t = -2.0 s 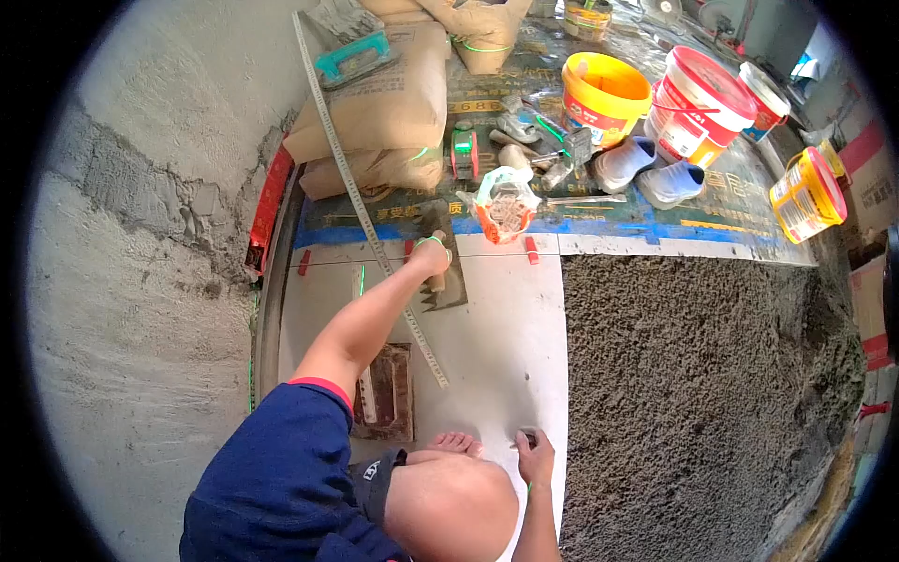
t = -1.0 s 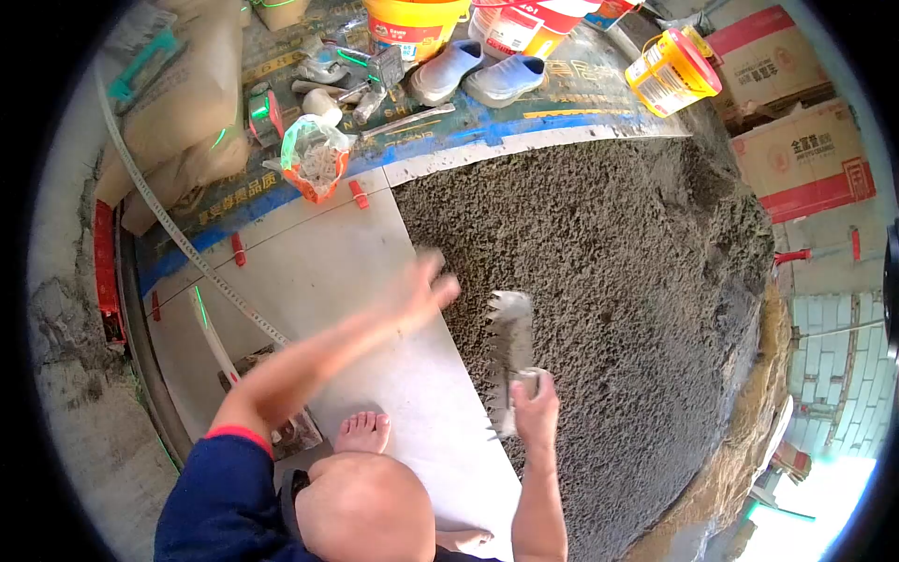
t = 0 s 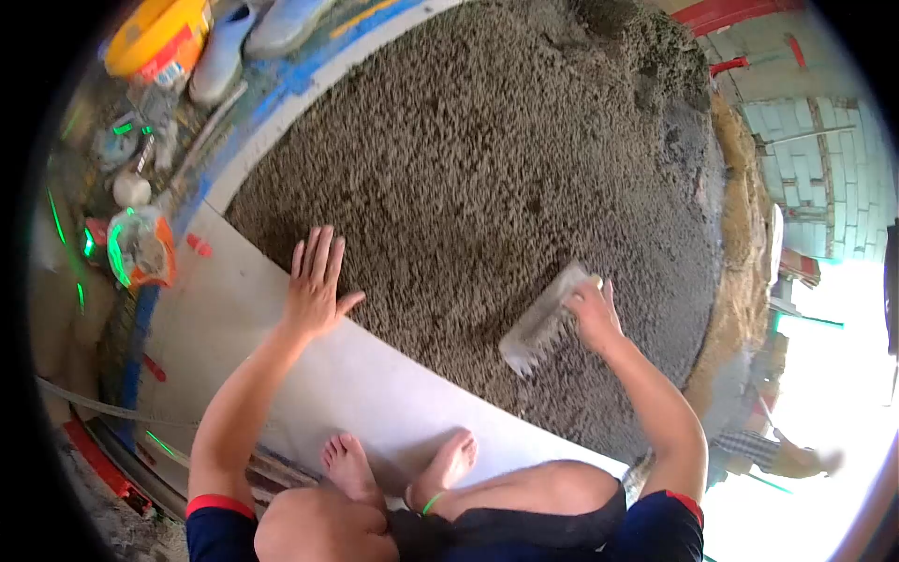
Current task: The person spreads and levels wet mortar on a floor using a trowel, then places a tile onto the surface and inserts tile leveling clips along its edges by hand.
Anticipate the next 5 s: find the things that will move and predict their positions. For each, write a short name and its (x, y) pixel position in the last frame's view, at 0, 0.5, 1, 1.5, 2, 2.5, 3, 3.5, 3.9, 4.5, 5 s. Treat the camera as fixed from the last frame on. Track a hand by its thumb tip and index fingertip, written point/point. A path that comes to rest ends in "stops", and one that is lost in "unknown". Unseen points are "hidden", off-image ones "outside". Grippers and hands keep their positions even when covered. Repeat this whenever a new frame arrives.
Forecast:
notched steel trowel with wooden handle: (548, 319) (594, 210) (603, 79) (561, 24) (515, 3) outside outside outside (473, 5) (513, 90) (499, 60)
left hand: (361, 300)/(340, 244) (260, 199)/(236, 165) (332, 51)/(336, 33) (341, 41)/(341, 17) unknown
right hand: (584, 314)/(566, 303) (613, 245)/(616, 235) (600, 102)/(601, 102) (548, 35)/(550, 38) (493, 17)/(499, 22) (507, 10)/(511, 14) (512, 12)/(522, 9) (503, 17)/(505, 2) (477, 25)/(471, 11) (546, 82)/(533, 78) (534, 32)/(532, 42)

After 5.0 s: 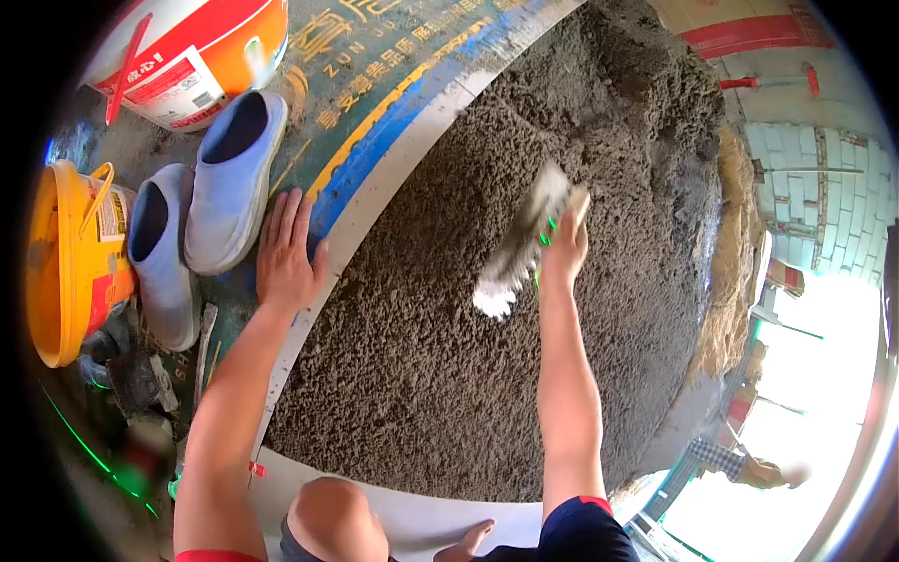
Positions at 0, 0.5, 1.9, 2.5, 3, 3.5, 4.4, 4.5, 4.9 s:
notched steel trowel with wooden handle: (524, 242) (487, 178) (377, 276) (294, 410) (336, 432) (303, 410) (484, 389) (495, 399) (505, 399)
left hand: (316, 238)/(304, 195) (320, 242)/(303, 196) (309, 238)/(301, 201) (256, 342)/(265, 311) (289, 485)/(294, 478) (313, 485)/(311, 485) (300, 441)/(256, 429) (304, 402)/(250, 386) (456, 400)/(432, 345)
right hand: (574, 208)/(565, 204) (513, 126)/(522, 141) (392, 218)/(417, 227) (300, 377)/(323, 374) (346, 412)/(355, 385) (296, 374)/(310, 364) (546, 375)/(529, 368) (546, 390)/(531, 390) (553, 411)/(566, 401)

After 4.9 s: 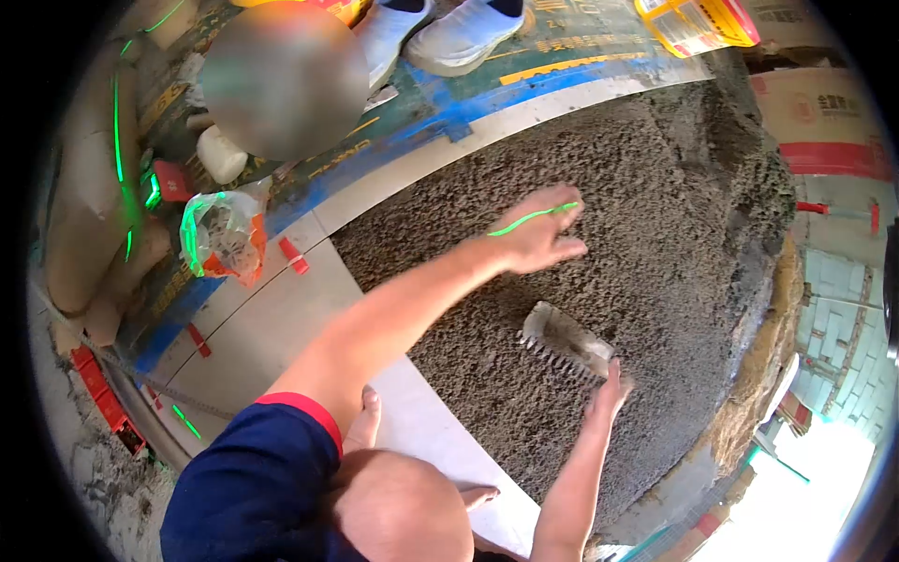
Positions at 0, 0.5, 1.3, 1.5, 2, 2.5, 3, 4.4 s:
notched steel trowel with wooden handle: (569, 341) (553, 322) (603, 496) (582, 496) (594, 511) (579, 520) (592, 539) (584, 540)
left hand: (582, 248)/(579, 197) (370, 326)/(340, 284) (477, 410)/(478, 411) (541, 468)/(535, 460) (593, 508)/(579, 503) (586, 524)/(579, 523) (592, 542)/(591, 536) (583, 545)/(584, 535)
right hand: (614, 361)/(621, 367) (584, 357)/(592, 337) (585, 507)/(589, 503) (563, 509)/(566, 504) (566, 539)/(581, 522) (548, 534)/(562, 534) (529, 549)/(534, 552) (475, 561)/(485, 561)

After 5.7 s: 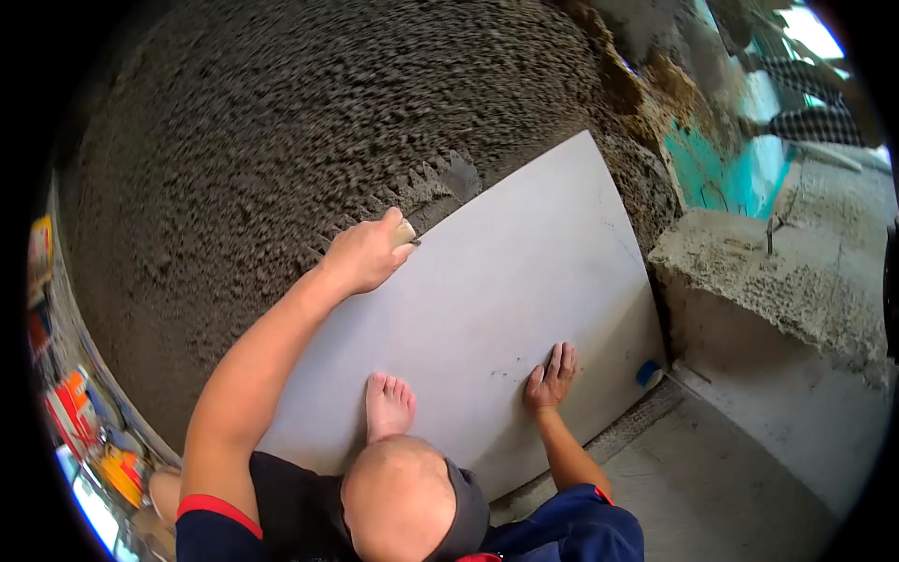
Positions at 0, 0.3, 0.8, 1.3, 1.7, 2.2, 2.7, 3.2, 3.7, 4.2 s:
notched steel trowel with wooden handle: (405, 214) (324, 275) (232, 364) (189, 426) (175, 444) (167, 453) (166, 461) (171, 466) (184, 441) (199, 354)
left hand: (407, 248)/(388, 229) (336, 313)/(323, 290) (248, 393)/(241, 367) (203, 445)/(197, 422) (188, 456)/(183, 439) (200, 470)/(195, 467) (203, 460)/(203, 464) (208, 457)/(208, 461) (207, 459)/(205, 460) (151, 420)/(138, 430)
right hand: (538, 369)/(557, 345) (531, 361)/(560, 344) (526, 350)/(559, 341) (486, 353)/(522, 333) (308, 396)/(323, 356) (169, 453)/(162, 434) (170, 465)/(165, 448) (176, 468)/(170, 456) (190, 449)/(181, 431) (201, 381)/(195, 360)

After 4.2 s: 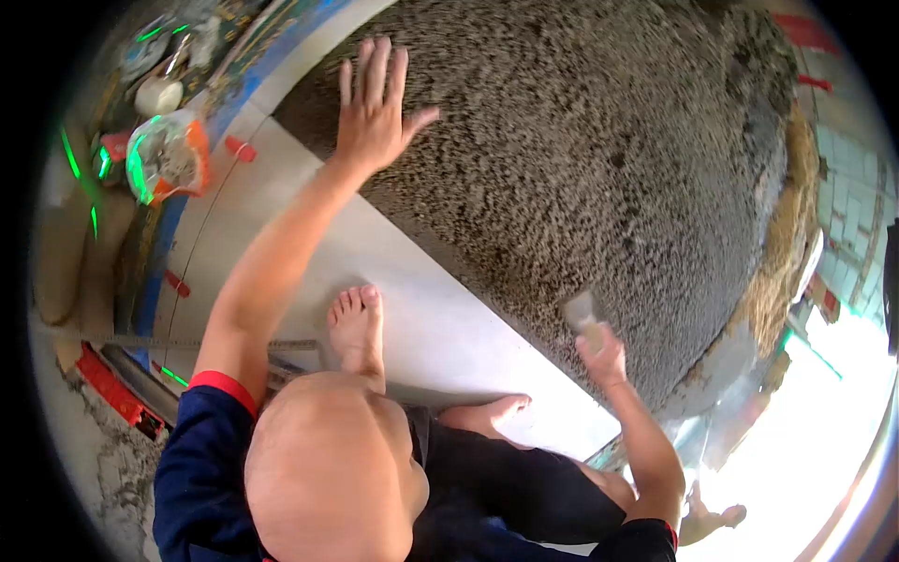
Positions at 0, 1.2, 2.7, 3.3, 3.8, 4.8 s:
notched steel trowel with wooden handle: (590, 326) (625, 323) (148, 267) (135, 270) (135, 270) hidden
left hand: (435, 114)/(406, 52) (422, 273)/(433, 271) (136, 250)/(147, 251) (192, 166)/(182, 132) (176, 159)/(164, 134) (435, 322)/(444, 319)
right hand: (578, 338)/(589, 325) (676, 300)/(662, 297) (478, 242)/(467, 236) (467, 250)/(456, 244) (441, 274)/(435, 269) (524, 290)/(506, 284)

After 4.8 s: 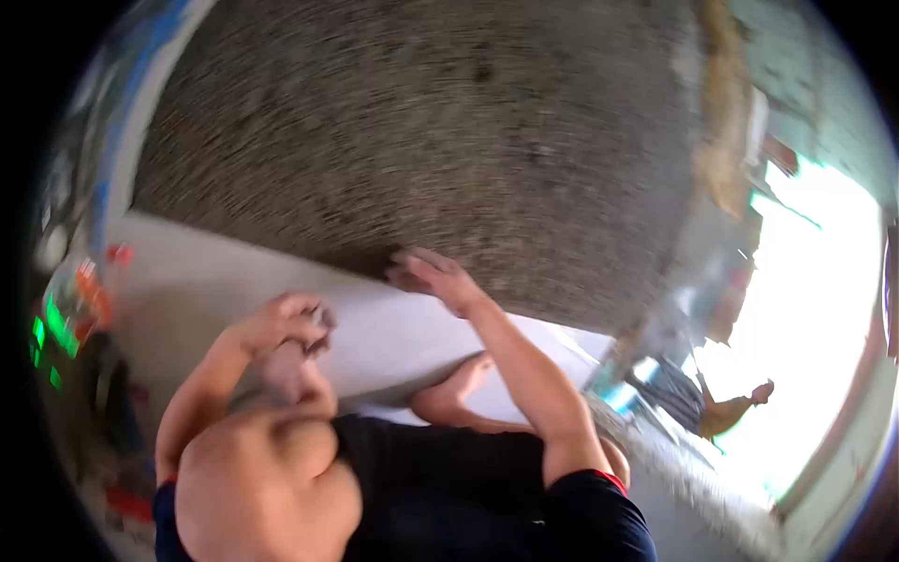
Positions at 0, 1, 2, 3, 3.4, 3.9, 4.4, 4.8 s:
bunch of clear plastic tile leveling clips: (317, 320) (400, 336) (590, 366) (592, 394) (596, 412) (595, 406) (597, 406) (597, 396)
single clear plastic tile leveling clip: hidden hidden hidden (578, 379) (605, 359) (611, 337) (607, 335) (615, 335)
left hand: (320, 336)/(331, 327) (406, 357)/(406, 341) (590, 380)/(584, 371) (593, 407)/(589, 404) (597, 428)/(597, 423) (599, 419)/(597, 414) (600, 418)/(599, 413) (600, 404)/(598, 401)
right hand: (412, 259)/(395, 258) (470, 369)/(480, 332) (590, 363)/(601, 363) (577, 379)/(573, 374) (605, 359)/(605, 357) (612, 340)/(612, 338) (608, 337)/(607, 335) (616, 336)/(616, 334)

